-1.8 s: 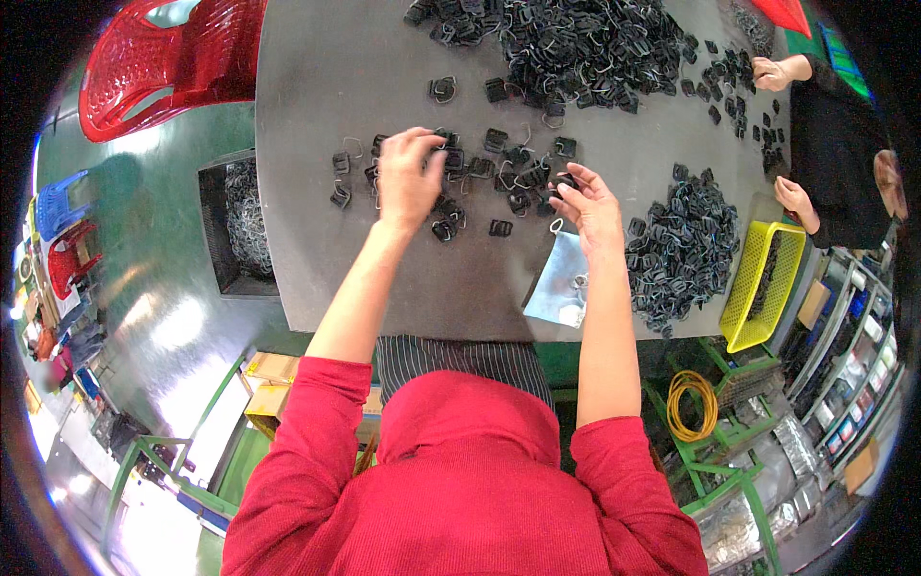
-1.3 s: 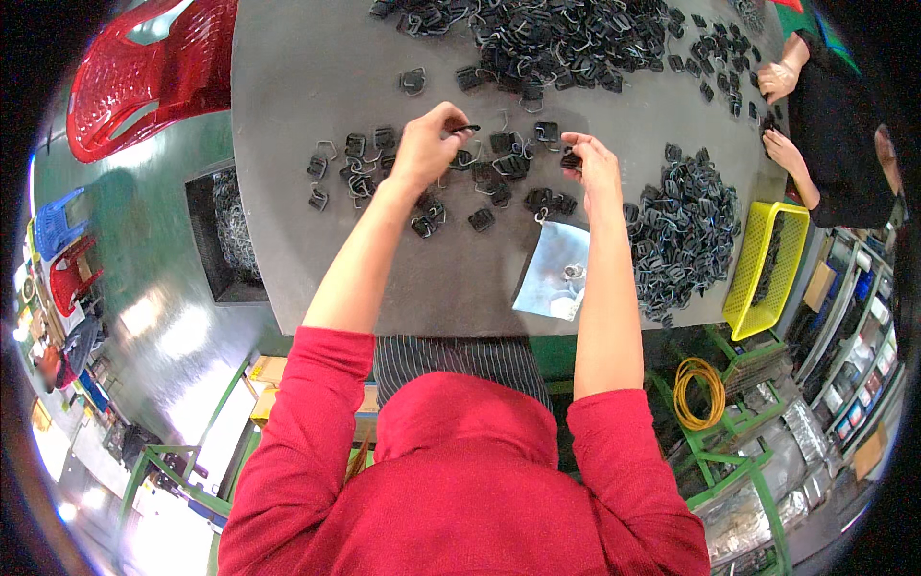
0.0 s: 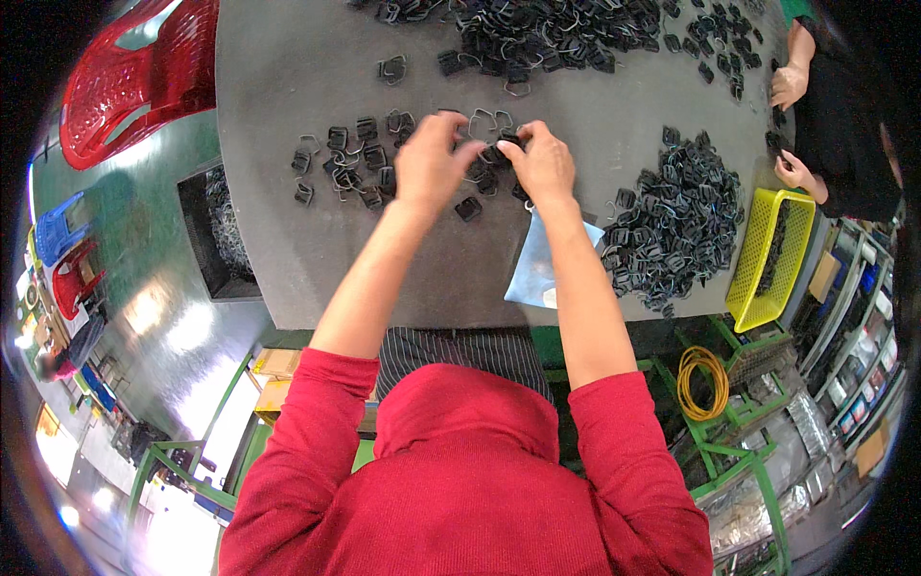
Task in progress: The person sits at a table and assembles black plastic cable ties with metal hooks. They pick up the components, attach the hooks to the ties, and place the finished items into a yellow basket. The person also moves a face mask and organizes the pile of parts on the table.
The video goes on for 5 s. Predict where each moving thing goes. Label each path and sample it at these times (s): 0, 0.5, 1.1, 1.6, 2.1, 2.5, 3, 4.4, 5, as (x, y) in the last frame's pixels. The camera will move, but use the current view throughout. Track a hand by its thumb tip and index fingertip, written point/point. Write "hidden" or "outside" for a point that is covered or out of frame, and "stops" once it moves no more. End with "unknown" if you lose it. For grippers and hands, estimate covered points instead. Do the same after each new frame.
handful of black plastic buckles: hidden hidden hidden (326, 122) (342, 141) (254, 199) (298, 174) (324, 205) (307, 207)
handful of black plastic buckles: (511, 143) (487, 108) (457, 68) (454, 127) (390, 135) (373, 143) (393, 156) (433, 190) (424, 189)
left hand: (477, 142)/(459, 123) (444, 119)/(427, 105) (382, 71)/(361, 78) (326, 87)/(338, 88) (353, 137)/(335, 137) (264, 172)/(274, 168) (312, 168)/(312, 168) (327, 203)/(330, 214) (310, 213)/(313, 210)
right hand: (511, 142)/(525, 140) (558, 142)/(562, 143) (458, 79)/(464, 54) (424, 110)/(421, 108) (378, 147)/(392, 127) (362, 161)/(375, 147) (386, 164)/(400, 145) (429, 169)/(427, 165) (411, 176)/(414, 168)

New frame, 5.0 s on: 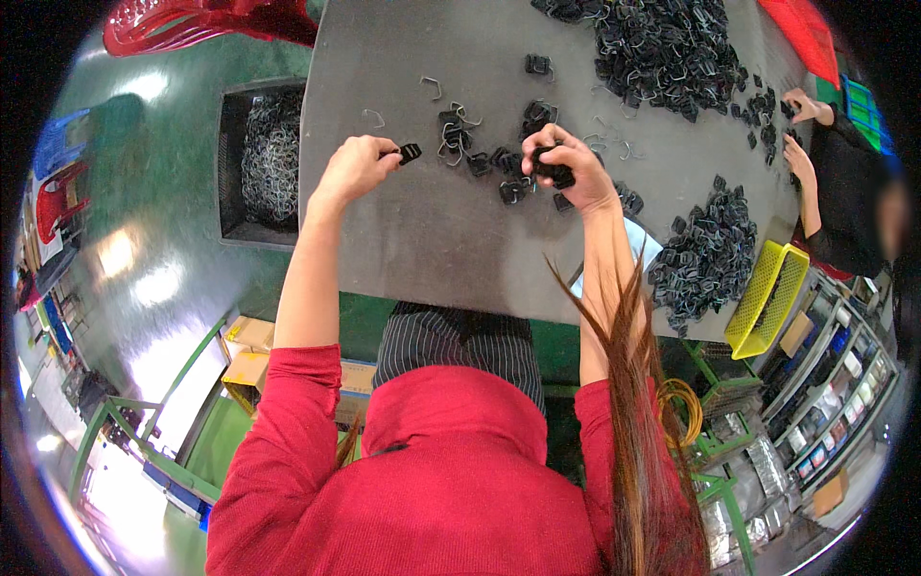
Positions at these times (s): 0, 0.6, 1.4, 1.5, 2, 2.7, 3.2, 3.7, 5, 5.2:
handful of black plastic buckles: (400, 153) (374, 166) (662, 234) (706, 269) hidden hidden hidden hidden hidden hidden
handful of black plastic buckles: (553, 168) (623, 215) (684, 264) (713, 290) hidden hidden hidden hidden hidden hidden
handful of black plastic buckles: hidden hidden hidden hidden hidden (581, 179) (526, 138) hidden (479, 124) (484, 137)
handful of black plastic buckles: hidden hidden hidden hidden hidden (604, 177) (606, 167) (641, 177) (637, 177) (612, 162)
left hand: (405, 159)/(403, 158) (388, 141)/(403, 145) (680, 213)/(681, 224) (722, 251)/(720, 258) (781, 279)/(775, 262) (586, 176)/(576, 165) (527, 122)/(533, 122) (542, 121)/(529, 119) (481, 93)/(494, 100) (516, 121)/(493, 119)
right hand: (545, 153)/(547, 146) (507, 173)/(512, 146) (699, 244)/(687, 237) (731, 274)/(720, 269) (780, 300)/(783, 305) (607, 191)/(610, 180) (609, 168)/(606, 169) (653, 184)/(647, 180) (626, 153)/(615, 149) (561, 138)/(575, 141)

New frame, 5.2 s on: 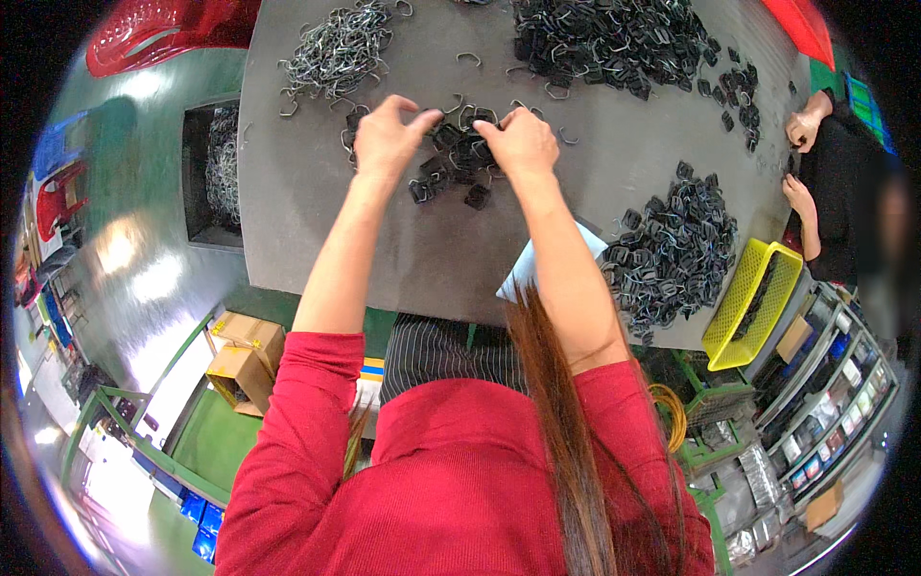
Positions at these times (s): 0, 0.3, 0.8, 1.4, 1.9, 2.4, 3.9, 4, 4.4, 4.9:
handful of black plastic buckles: (382, 136) (397, 153) (382, 123) (353, 168) (378, 128) (365, 174) (336, 175) (336, 175) (343, 199) (325, 206)
handful of black plastic buckles: (534, 150) (492, 130) (482, 140) (449, 136) (470, 132) (533, 150) (446, 140) (446, 141) (475, 145) (413, 134)
left hand: (434, 115)/(413, 115) (405, 144)/(410, 142) (382, 122)/(372, 123) (375, 164)/(366, 162) (377, 133)/(379, 124) (369, 153)/(387, 137) (335, 138)/(351, 139) (341, 141)/(352, 144) (355, 163)/(365, 164) (326, 171)/(335, 154)
right hand: (487, 128)/(506, 131) (488, 127)/(500, 132) (477, 111)/(464, 111) (456, 137)/(461, 136) (473, 129)/(493, 126) (504, 140)/(511, 140) (441, 148)/(453, 126) (443, 150)/(455, 128) (444, 146)/(450, 148) (425, 136)/(432, 119)

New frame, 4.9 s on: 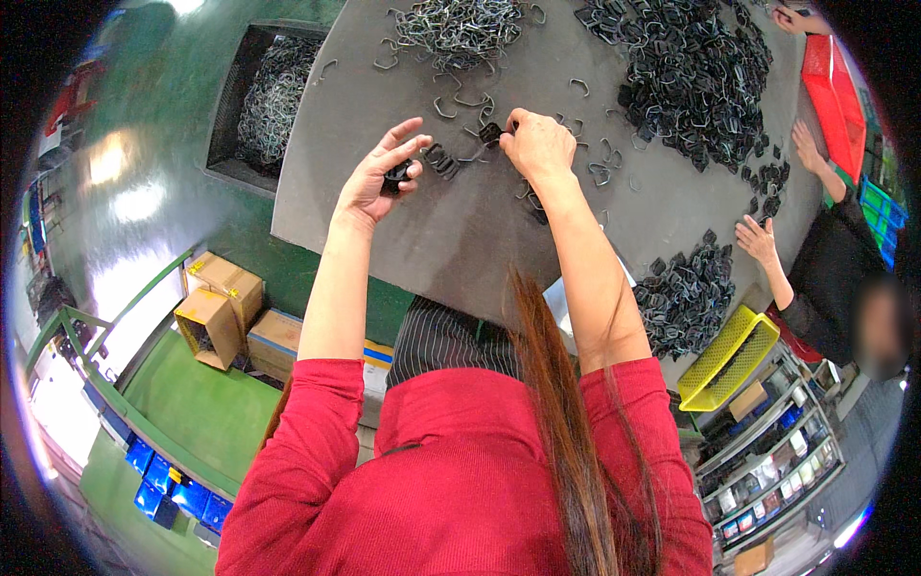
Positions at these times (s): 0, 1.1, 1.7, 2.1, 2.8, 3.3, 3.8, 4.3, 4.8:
handful of black plastic buckles: (396, 177) (396, 178) (546, 213) (722, 355) hidden hidden hidden hidden hidden
handful of black plastic buckles: (494, 132) (573, 183) (649, 260) (711, 374) hidden hidden hidden hidden hidden
small bunch of black plastic buckles: hidden hidden hidden hidden (557, 189) (541, 165) (547, 177) (568, 199) (604, 207)
left hand: (411, 142)/(418, 127) (401, 146)/(411, 156) (560, 220)/(552, 212) (726, 358)/(721, 348) (602, 230)/(601, 212) (518, 190)/(514, 169) (543, 192)/(523, 171) (545, 192)/(541, 189) (515, 184)/(522, 163)
right hand: (507, 138)/(516, 124) (558, 168)/(564, 167) (651, 236)/(648, 237) (723, 363)/(718, 362) (673, 271)/(683, 258) (546, 162)/(555, 145) (553, 167)/(566, 159) (578, 187)/(575, 181) (600, 193)/(598, 197)

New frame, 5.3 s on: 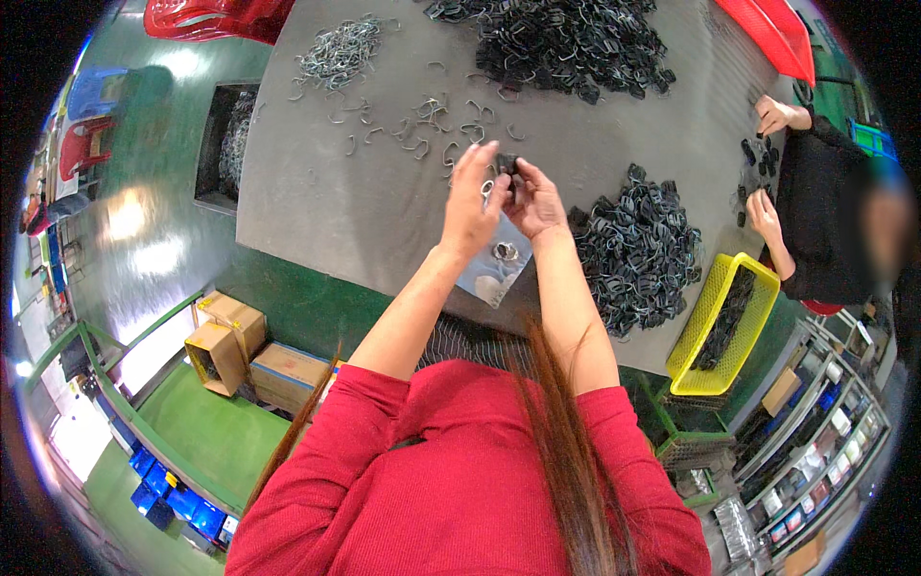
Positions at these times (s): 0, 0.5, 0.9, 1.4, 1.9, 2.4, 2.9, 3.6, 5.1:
light blue face mask: (494, 264) (494, 264) (494, 264) (494, 264) (483, 252) (482, 253) (499, 236) stops
small bunch of black plastic buckles: (508, 173) (734, 310) hidden hidden hidden hidden hidden hidden hidden
pile of silver metal hooks: (340, 53) (340, 53) (340, 53) (340, 53) (340, 53) (340, 53) (340, 53) (312, 109) (267, 140)
left hand: (499, 182)/(492, 150) (486, 166)/(481, 159) (473, 156)/(469, 136) (457, 171)/(458, 140) (476, 125)/(470, 95) (434, 98)/(417, 72) (280, 139)/(253, 136) (304, 92)/(301, 73) (285, 209)/(276, 187)
right hand: (522, 162)/(514, 164) (744, 300)/(738, 298) (587, 228)/(591, 219) (519, 131)/(537, 130) (516, 208)/(520, 202) (522, 209)/(522, 204) (379, 51)/(382, 32) (311, 91)/(312, 73) (269, 134)/(270, 108)

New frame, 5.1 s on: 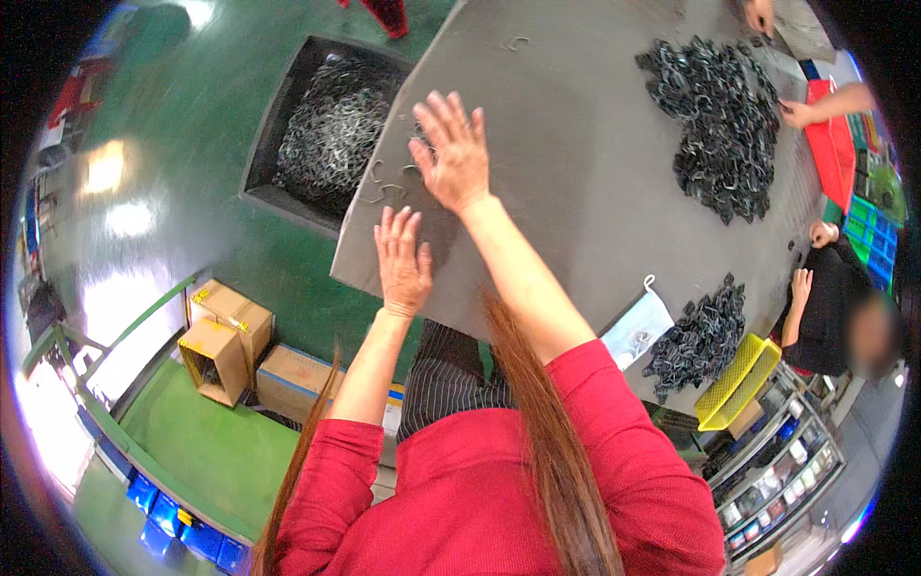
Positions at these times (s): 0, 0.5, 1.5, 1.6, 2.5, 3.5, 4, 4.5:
left hand: (426, 245)/(420, 215) (501, 236)/(515, 206) (516, 122)/(524, 101) (594, 136)/(596, 124) (630, 163)/(622, 160) (631, 173)/(647, 159) (639, 121)/(634, 130) (616, 165)/(611, 145)
right hand: (425, 139)/(435, 103) (451, 141)/(444, 110) (677, 250)/(693, 235) (695, 244)/(713, 232) (631, 196)/(638, 184) (636, 201)/(661, 184) (663, 203)/(668, 200) (678, 211)/(673, 210)

